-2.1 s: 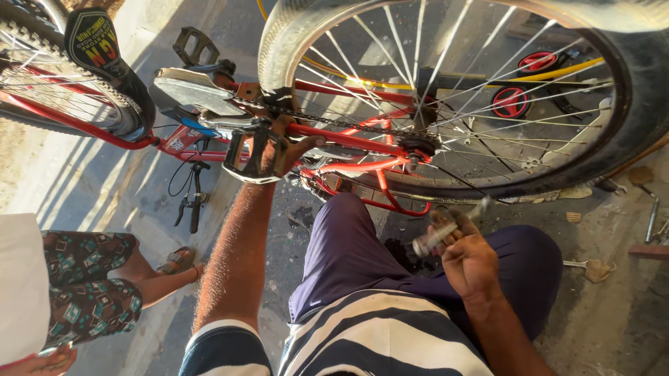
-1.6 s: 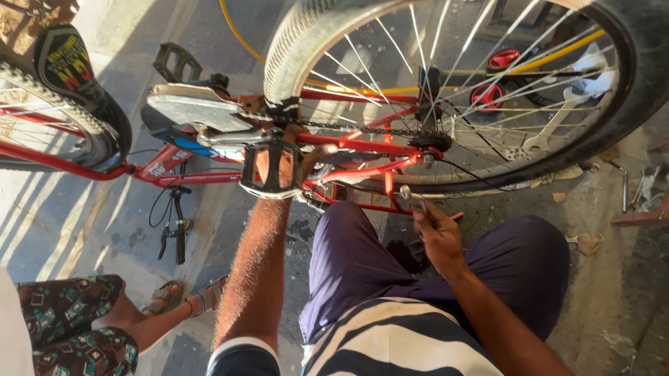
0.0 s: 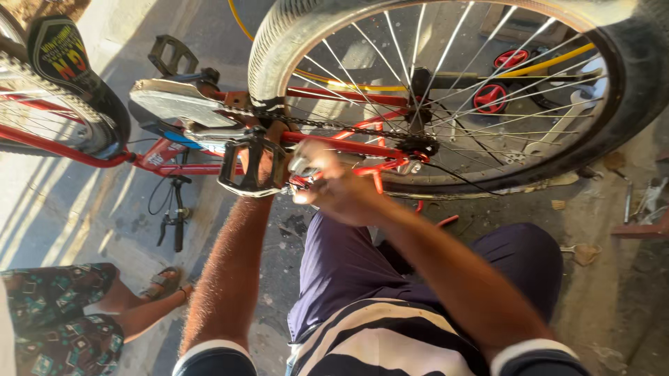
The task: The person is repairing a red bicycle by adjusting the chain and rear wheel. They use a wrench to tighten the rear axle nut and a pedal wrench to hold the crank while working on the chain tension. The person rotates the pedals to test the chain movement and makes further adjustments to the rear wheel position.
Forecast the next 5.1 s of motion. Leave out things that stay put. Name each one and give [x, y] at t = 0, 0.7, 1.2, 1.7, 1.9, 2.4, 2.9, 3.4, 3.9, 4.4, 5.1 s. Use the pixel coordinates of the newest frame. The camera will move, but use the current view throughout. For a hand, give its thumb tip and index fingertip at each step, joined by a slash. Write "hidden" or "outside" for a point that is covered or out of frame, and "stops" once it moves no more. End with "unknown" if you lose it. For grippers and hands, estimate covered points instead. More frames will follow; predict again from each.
L-shaped metal socket wrench: [302, 171] [390, 187] [478, 183] [522, 298] stops
flat multi-hole spanner: hidden hidden hidden hidden hidden hidden [521, 233] [521, 233] [521, 233] [529, 265] [454, 148]
left hand: [321, 147]/[292, 134] [308, 146]/[292, 129] [293, 155]/[268, 141] [293, 153]/[270, 135] [304, 151]/[283, 132] [305, 153]/[281, 136] [308, 157]/[280, 139] [315, 153]/[289, 138] [314, 153]/[282, 135] [317, 154]/[285, 136] [310, 153]/[277, 131]
right hand: [310, 200]/[312, 160] [398, 187]/[395, 182] [522, 201]/[521, 192] [508, 183]/[518, 180] [502, 170]/[514, 163] [508, 193]/[520, 185] [526, 230]/[536, 218] [527, 245]/[538, 240] [511, 255]/[532, 249] [523, 266]/[540, 259] [472, 151]/[446, 142]

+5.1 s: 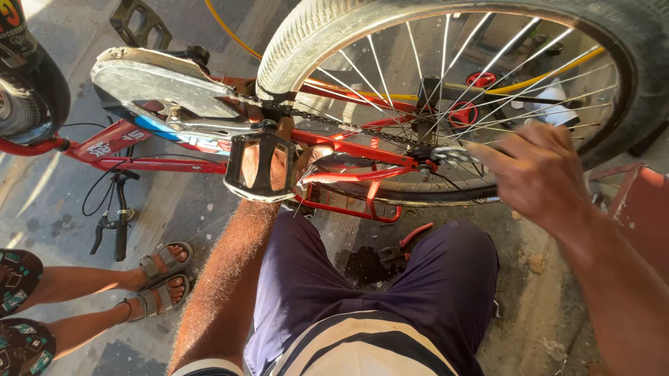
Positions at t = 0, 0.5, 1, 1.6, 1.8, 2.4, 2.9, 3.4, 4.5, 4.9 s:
L-shaped metal socket wrench: [481, 298] [481, 298] [481, 298] [481, 298] [481, 298] [481, 298] [481, 298] [481, 298] [491, 246] [513, 187]
flat multi-hole spanner: [460, 156] [453, 164] [446, 172] [459, 184] [455, 178] [438, 160] [418, 167] [437, 173] hidden hidden
right hand: [501, 160]/[476, 149] [448, 156]/[451, 152] [454, 172]/[456, 163] [471, 196]/[469, 173] [476, 186]/[468, 165] [478, 151]/[477, 152] [460, 161]/[468, 162] [464, 168]/[460, 162] [487, 256]/[490, 255] [462, 194]/[476, 196]

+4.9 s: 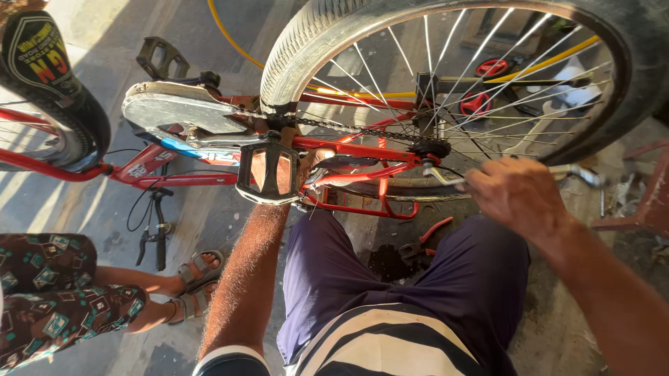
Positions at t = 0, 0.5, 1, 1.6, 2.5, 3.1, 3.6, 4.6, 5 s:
L-shaped metal socket wrench: [533, 173] [427, 200] [430, 188] [430, 188] [445, 191] [452, 188] [450, 194] stops
red bicycle: [284, 142] [283, 143] [283, 140] [284, 143] [283, 144] [287, 144] [268, 141] stops
black and silver bicycle pedal: [268, 173] [268, 173] [268, 173] [268, 173] [268, 173] [268, 173] [247, 146] [207, 207] [222, 149]
left hand: [331, 151]/[294, 133] [333, 149]/[296, 134] [333, 151]/[294, 133] [334, 150]/[296, 138] [332, 151]/[295, 138] [320, 151]/[290, 133] [245, 173]/[243, 150] [215, 211]/[198, 202] [202, 155]/[185, 138]
right hand: [466, 184]/[481, 185] [429, 197]/[418, 200] [426, 184]/[422, 182] [424, 186]/[422, 190] [430, 184]/[433, 189] [426, 178]/[434, 177] stops

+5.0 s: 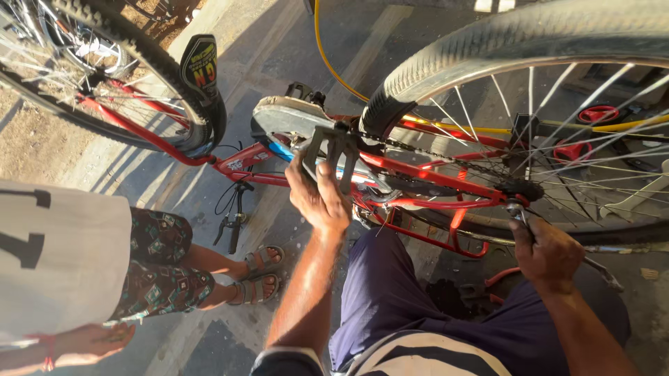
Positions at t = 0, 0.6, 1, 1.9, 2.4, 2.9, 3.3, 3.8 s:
black and silver bicycle pedal: [329, 159] [303, 207] [223, 122] [350, 207] [337, 212] [240, 208] [301, 166] [200, 148]
left hand: [318, 161]/[305, 145] [292, 211]/[287, 207] [200, 136]/[206, 126] [347, 208]/[342, 201] [340, 217]/[333, 205] [250, 194]/[243, 187] [315, 165]/[303, 153] [189, 146]/[183, 143]

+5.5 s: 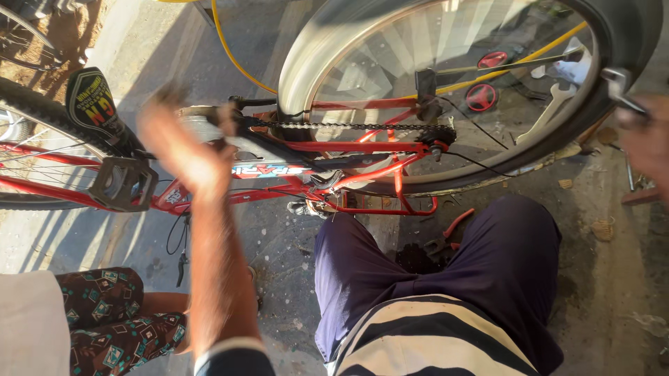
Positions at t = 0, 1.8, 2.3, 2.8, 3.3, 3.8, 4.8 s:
red bicycle: [293, 146] hidden [309, 151] [311, 151] [298, 150] stops
bicycle rear wheel: [431, 110] hidden [447, 105] [446, 105] [453, 105] [439, 107] [436, 108]

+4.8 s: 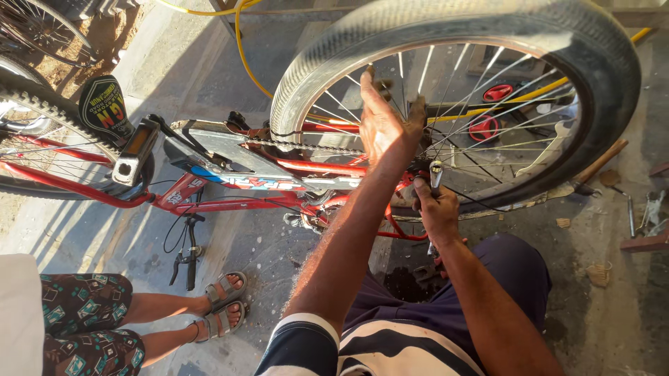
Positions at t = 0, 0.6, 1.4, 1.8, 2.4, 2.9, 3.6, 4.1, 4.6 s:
L-shaped metal socket wrench: [435, 190] [436, 192] [440, 188] [439, 189] [438, 189] [436, 195] [424, 217] [411, 209] [461, 209]
left hand: [421, 104]/[365, 70] [339, 124]/[337, 83] [395, 102]/[336, 99] [410, 104]/[353, 84] [309, 174]/[298, 158] [350, 194]/[325, 162] [363, 188]/[336, 148] [362, 193]/[335, 145] [361, 194]/[336, 134]
right hand: [418, 181]/[415, 194] [418, 183]/[415, 198] [421, 181]/[422, 196] [421, 181]/[421, 194] [421, 182]/[419, 193] [420, 182]/[419, 201] [426, 213]/[416, 222] [421, 208]/[402, 218] [478, 216]/[495, 219]

